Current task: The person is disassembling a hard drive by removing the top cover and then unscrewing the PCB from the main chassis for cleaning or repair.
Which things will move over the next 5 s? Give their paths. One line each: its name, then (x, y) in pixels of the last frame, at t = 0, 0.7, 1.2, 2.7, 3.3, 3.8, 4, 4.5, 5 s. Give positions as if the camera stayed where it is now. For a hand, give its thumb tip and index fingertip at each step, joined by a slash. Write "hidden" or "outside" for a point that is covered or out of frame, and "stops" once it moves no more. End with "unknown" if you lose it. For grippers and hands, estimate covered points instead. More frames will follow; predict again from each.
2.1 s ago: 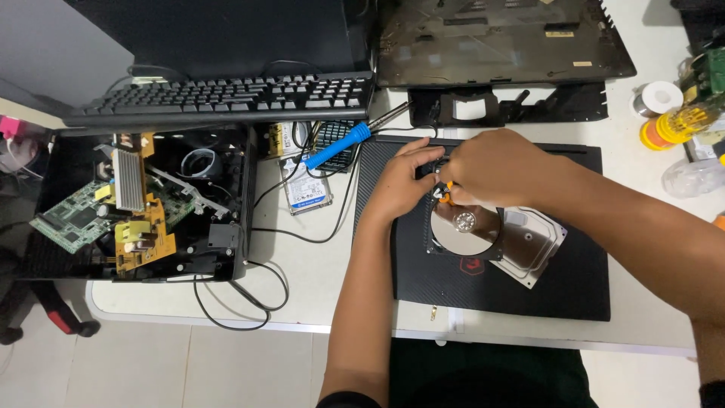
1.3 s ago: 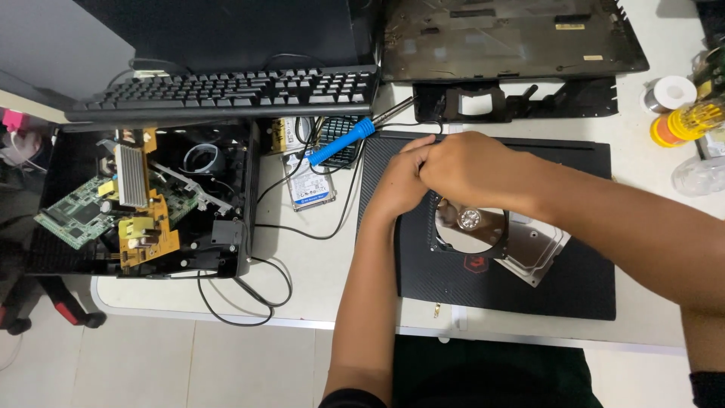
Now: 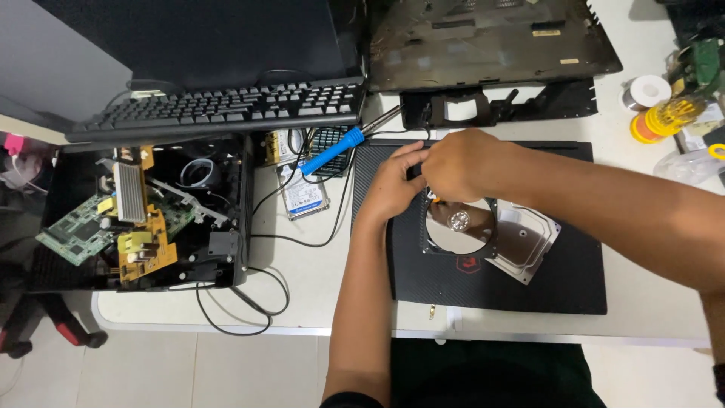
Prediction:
orange and black screwdriver: (432, 195) hidden hidden (529, 187) stops
left hand: (427, 180)/(433, 151) (434, 178)/(435, 151) (435, 181)/(437, 151) (436, 156)/(447, 148) (445, 175)/(451, 168) (454, 171)/(458, 173) (443, 176)/(456, 171) (438, 179)/(456, 176) (438, 180)/(451, 180)
right hand: (439, 177)/(461, 186) (415, 196)/(437, 197) (416, 193)/(435, 194) (526, 189)/(519, 176) (524, 191)/(517, 177) stops

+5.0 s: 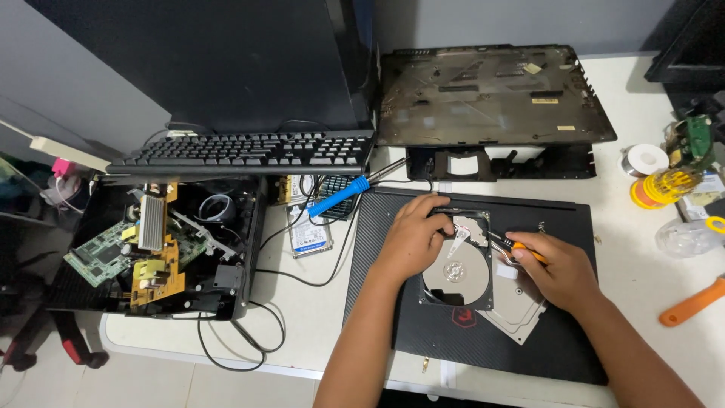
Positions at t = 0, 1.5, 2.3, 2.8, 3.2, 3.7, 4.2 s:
opened hard drive with silver platter and green circuit board: (457, 258) (456, 258) (457, 259) (459, 260) (466, 272) (459, 254) (459, 253)
orange and black screwdriver: (519, 247) (519, 247) (519, 248) (521, 248) (518, 253) (519, 277) (513, 278)
left hand: (434, 234)/(447, 236) (458, 255)/(451, 193) (443, 236)/(451, 201) (446, 239)/(455, 201) (459, 250)/(455, 200) (447, 228)/(449, 201) (445, 237)/(446, 197)
right hand: (520, 252)/(510, 236) (520, 253)/(510, 238) (521, 253)/(512, 238) (523, 254)/(513, 239) (508, 270)/(509, 241) (499, 291)/(501, 262) (494, 303)/(496, 267)

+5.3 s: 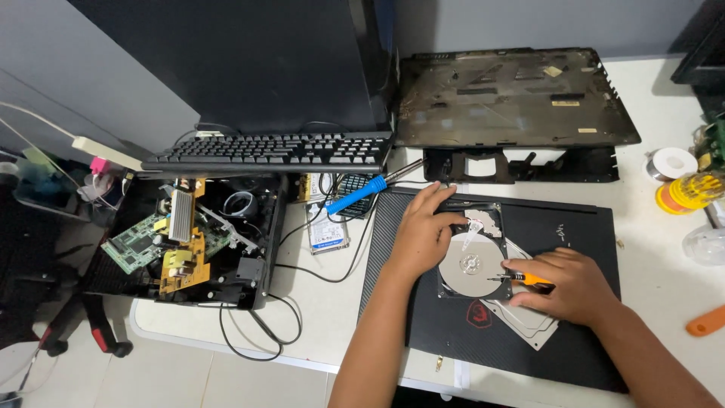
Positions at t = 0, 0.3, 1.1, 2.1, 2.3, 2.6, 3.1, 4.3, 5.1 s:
left hand: (444, 225)/(466, 223) (447, 228)/(464, 227) (452, 228)/(460, 205) (442, 229)/(461, 238) (436, 228)/(455, 238) (434, 228)/(462, 229) (434, 227)/(456, 237) (439, 226)/(455, 238) (438, 225)/(448, 238)

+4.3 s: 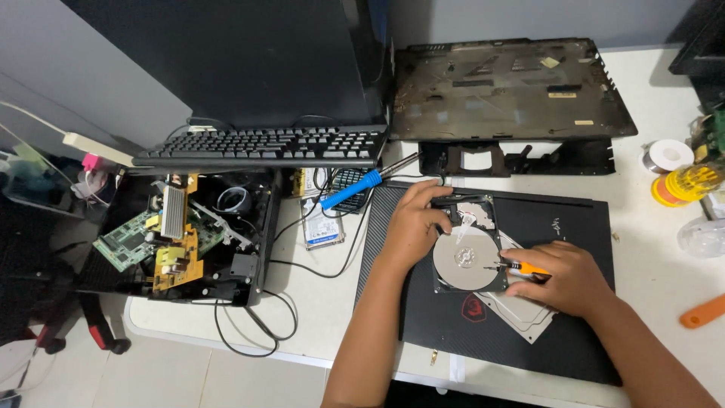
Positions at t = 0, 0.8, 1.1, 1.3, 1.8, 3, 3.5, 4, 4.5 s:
orange and black screwdriver: (523, 267) (523, 268) (523, 268) (522, 268) (523, 269) (522, 268) (522, 267) (523, 268) (533, 255)
left hand: (433, 222)/(449, 234) (432, 221)/(443, 234) (440, 224)/(463, 234) (448, 231)/(470, 242) (433, 221)/(445, 236) (459, 242)/(461, 243) (449, 236)/(466, 232) (471, 244)/(471, 229) (483, 303)/(485, 262)
right hand: (506, 296)/(505, 257) (507, 295)/(506, 256) (506, 295)/(506, 255) (506, 295)/(505, 256) (506, 293)/(506, 256) (503, 292)/(506, 255) (503, 294)/(506, 255) (506, 287)/(506, 251) (522, 262)/(519, 243)

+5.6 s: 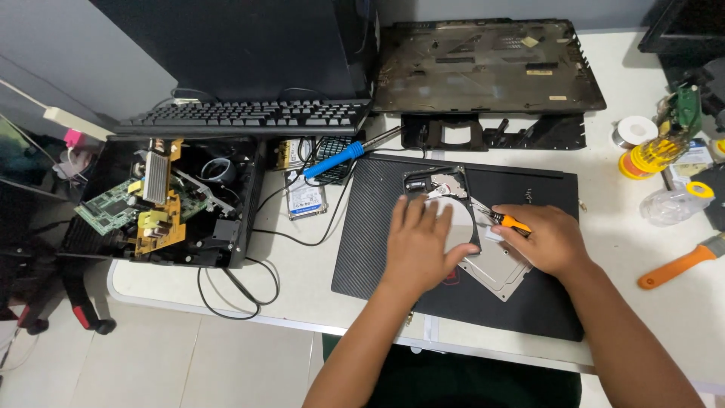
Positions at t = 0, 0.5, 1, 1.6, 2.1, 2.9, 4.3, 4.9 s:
opened hard drive with silver platter and green circuit board: (441, 213) (442, 213) (440, 212) (441, 213) (433, 189) (398, 182) (470, 222) (468, 222)
orange and black screwdriver: (507, 221) (510, 220) (510, 218) (513, 220) (515, 225) (505, 224) (546, 212) (550, 203)
left hand: (476, 247)/(450, 209) (461, 266)/(449, 249) (493, 265)/(461, 218) (455, 257)/(447, 258) (431, 206)/(426, 207) (353, 200)/(368, 187) (405, 211)/(420, 212) (435, 228)/(429, 214)
right hand: (500, 227)/(497, 209) (500, 227)/(496, 209) (500, 226)/(497, 208) (501, 228)/(496, 210) (500, 227)/(495, 210) (501, 229)/(499, 210) (524, 222)/(529, 224) (528, 216)/(531, 221)

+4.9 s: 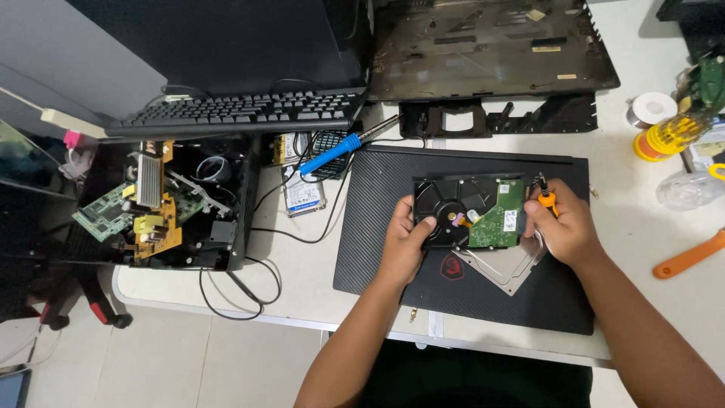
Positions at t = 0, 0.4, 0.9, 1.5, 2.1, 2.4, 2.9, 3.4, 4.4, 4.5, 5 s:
opened hard drive with silver platter and green circuit board: (468, 212) (471, 213) (466, 213) (462, 210) (413, 193) (453, 206) (474, 260) (470, 259) (470, 254) (471, 254) (476, 247)
orange and black screwdriver: (547, 198) (546, 200) (544, 200) (540, 199) (495, 195) (505, 197) stops
left hand: (433, 219)/(426, 205) (433, 220)/(429, 195) (431, 219)/(427, 195) (424, 216)/(419, 193) (389, 231)/(372, 210) (419, 250)/(414, 218) (402, 241)/(403, 215) (432, 250)/(419, 223) (430, 247)/(415, 220) (430, 246)/(415, 219) (436, 234)/(422, 209)
right hand: (530, 203)/(534, 208) (531, 206)/(534, 208) (530, 207)/(533, 209) (526, 205)/(529, 206) (493, 212)/(499, 184) (488, 214)/(488, 189) (475, 219)/(460, 205) (472, 215)/(462, 210) (476, 265)/(477, 241) (473, 263)/(477, 241) (489, 252)/(497, 228)

